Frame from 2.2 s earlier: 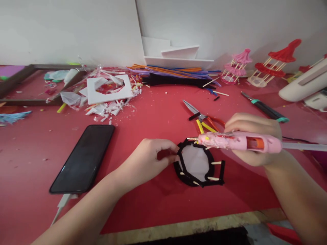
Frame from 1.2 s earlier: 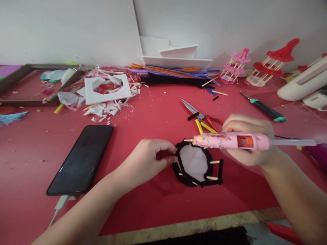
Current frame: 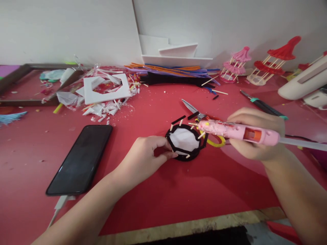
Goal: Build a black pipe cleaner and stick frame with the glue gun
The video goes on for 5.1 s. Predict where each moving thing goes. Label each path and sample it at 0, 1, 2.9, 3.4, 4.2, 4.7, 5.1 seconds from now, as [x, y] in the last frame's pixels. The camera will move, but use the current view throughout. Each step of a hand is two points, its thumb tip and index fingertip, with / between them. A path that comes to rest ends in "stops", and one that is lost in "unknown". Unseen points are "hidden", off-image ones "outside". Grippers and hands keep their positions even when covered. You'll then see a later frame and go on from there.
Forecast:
pink hot glue gun: [236, 132] [230, 135] [233, 117] [248, 131] stops
black pipe cleaner and stick frame: [185, 141] [193, 150] [194, 159] [194, 165] stops
short black pipe cleaner piece: [193, 115] [193, 115] [193, 115] [193, 117] [190, 113] [191, 130] [196, 139]
short black pipe cleaner piece: [193, 116] [193, 116] [193, 116] [193, 118] [184, 133] stops
left hand: [173, 153]/[170, 158] [177, 159]/[179, 161] [173, 155]/[177, 157] [173, 156]/[177, 158] [175, 156]/[178, 157] stops
right hand: [227, 132]/[229, 132] [225, 134]/[231, 138] [251, 120]/[237, 113] [195, 117]/[190, 118] [191, 119]/[187, 117] [194, 128]/[192, 132] [205, 131]/[190, 133]

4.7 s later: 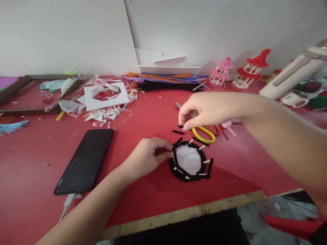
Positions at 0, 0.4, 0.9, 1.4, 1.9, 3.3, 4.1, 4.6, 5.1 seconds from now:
pink hot glue gun: [227, 125] [227, 125] [227, 125] [227, 125] [227, 125] [223, 119] [233, 105] [221, 122] [221, 130]
black pipe cleaner and stick frame: [189, 160] [189, 160] [189, 160] [189, 160] [189, 160] [185, 147] [188, 154] [187, 153] [189, 159]
short black pipe cleaner piece: [182, 127] [186, 134] [185, 137] [185, 137] [185, 137] [204, 150] [209, 151] stops
left hand: [173, 153]/[174, 154] [173, 153]/[174, 154] [174, 152]/[174, 153] [173, 153]/[174, 154] [174, 153]/[174, 154] [175, 160]/[170, 161] [170, 160]/[173, 155] [167, 145]/[170, 139] [171, 154]/[171, 145]
right hand: [186, 127]/[185, 130] [196, 129]/[183, 132] [194, 130]/[182, 129] [193, 131]/[181, 129] [196, 129]/[183, 130] [232, 119]/[227, 114] [222, 118]/[216, 114] [218, 130]/[223, 131] [218, 134]/[219, 135]

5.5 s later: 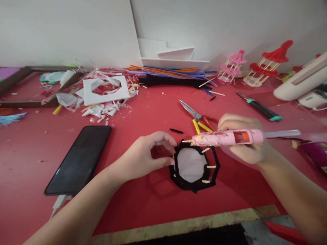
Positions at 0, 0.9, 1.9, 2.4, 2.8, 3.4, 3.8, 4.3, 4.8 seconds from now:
pink hot glue gun: [226, 138] [225, 137] [241, 127] [240, 127] [238, 127] [236, 122] hidden hidden hidden
short black pipe cleaner piece: [176, 131] [176, 131] [176, 131] [176, 131] [176, 131] [176, 131] [176, 131] [176, 125] [173, 120]
left hand: [174, 161]/[173, 149] [172, 160]/[172, 155] [170, 158]/[172, 158] [170, 158]/[173, 158] [171, 158]/[173, 158] [171, 158]/[173, 156] [171, 158]/[174, 158] [172, 160]/[174, 160] [158, 130]/[159, 129]
right hand: [225, 141]/[226, 142] [223, 141]/[227, 142] [235, 131]/[244, 136] [236, 130]/[241, 135] [235, 131]/[242, 134] [250, 122]/[239, 117] [211, 115]/[207, 116] [182, 127]/[182, 127] [179, 120]/[172, 120]

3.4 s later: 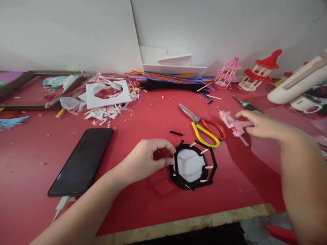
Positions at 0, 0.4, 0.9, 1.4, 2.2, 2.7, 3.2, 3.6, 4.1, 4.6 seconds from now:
short black pipe cleaner piece: [176, 133] [176, 133] [176, 127] [174, 122] [182, 121] [187, 135] [188, 141] stops
left hand: [171, 159]/[174, 157] [171, 159]/[174, 159] [172, 161]/[174, 161] [159, 132]/[160, 131] [143, 121]/[124, 106] [177, 145]/[175, 142] [175, 144]/[175, 144] [176, 146]/[176, 145] [175, 146]/[176, 145] [173, 145]/[176, 142]
right hand: [246, 124]/[236, 119] [209, 117]/[205, 119] [181, 129]/[181, 129] [179, 122]/[172, 123] [189, 116]/[181, 121] [194, 132]/[190, 137] [193, 138]/[195, 143] [192, 139]/[195, 143] [190, 140]/[194, 142] [191, 129]/[189, 130]

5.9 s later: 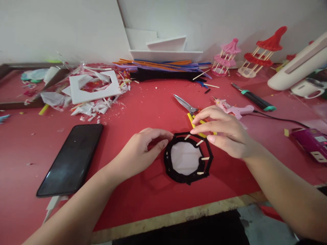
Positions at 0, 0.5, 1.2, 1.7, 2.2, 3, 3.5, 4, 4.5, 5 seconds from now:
left hand: [167, 140]/[171, 138] [167, 140]/[172, 138] [167, 141]/[173, 139] [169, 142]/[174, 140] [167, 143]/[173, 140] [166, 143]/[173, 144] [166, 144]/[174, 145] [166, 144]/[173, 145] [160, 136]/[161, 134] [145, 125]/[155, 127]
right hand: [207, 136]/[193, 135] [204, 144]/[185, 135] [199, 147]/[178, 135] [198, 148]/[179, 138] [199, 147]/[179, 138] [207, 131]/[191, 134] [206, 138]/[192, 140] [207, 139]/[194, 140] [208, 114]/[204, 112] [211, 111]/[207, 111]

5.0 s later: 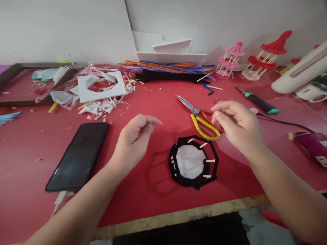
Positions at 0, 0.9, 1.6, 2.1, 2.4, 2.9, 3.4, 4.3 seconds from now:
black pipe cleaner and stick frame: [192, 161] [183, 137] [176, 140] [173, 134] [173, 136] [173, 134] [173, 135] [152, 117]
short black pipe cleaner piece: [215, 151] [199, 128] [191, 132] [188, 130] [188, 132] [189, 131] [188, 130] hidden
short black pipe cleaner piece: [186, 137] [177, 118] [173, 121] [171, 116] [172, 118] [171, 116] [171, 117] hidden
left hand: [150, 124]/[159, 127] [165, 135]/[169, 136] [158, 138]/[164, 137] [157, 143]/[157, 136] [161, 154]/[152, 110] [174, 164]/[151, 109] [171, 155]/[153, 115] [156, 130]/[132, 110]
right hand: [215, 112]/[211, 112] [201, 116]/[200, 114] [206, 129]/[194, 120] [191, 143]/[187, 127] [191, 143]/[186, 126] [190, 141]/[186, 129] [190, 141]/[186, 129] [193, 99]/[189, 98]

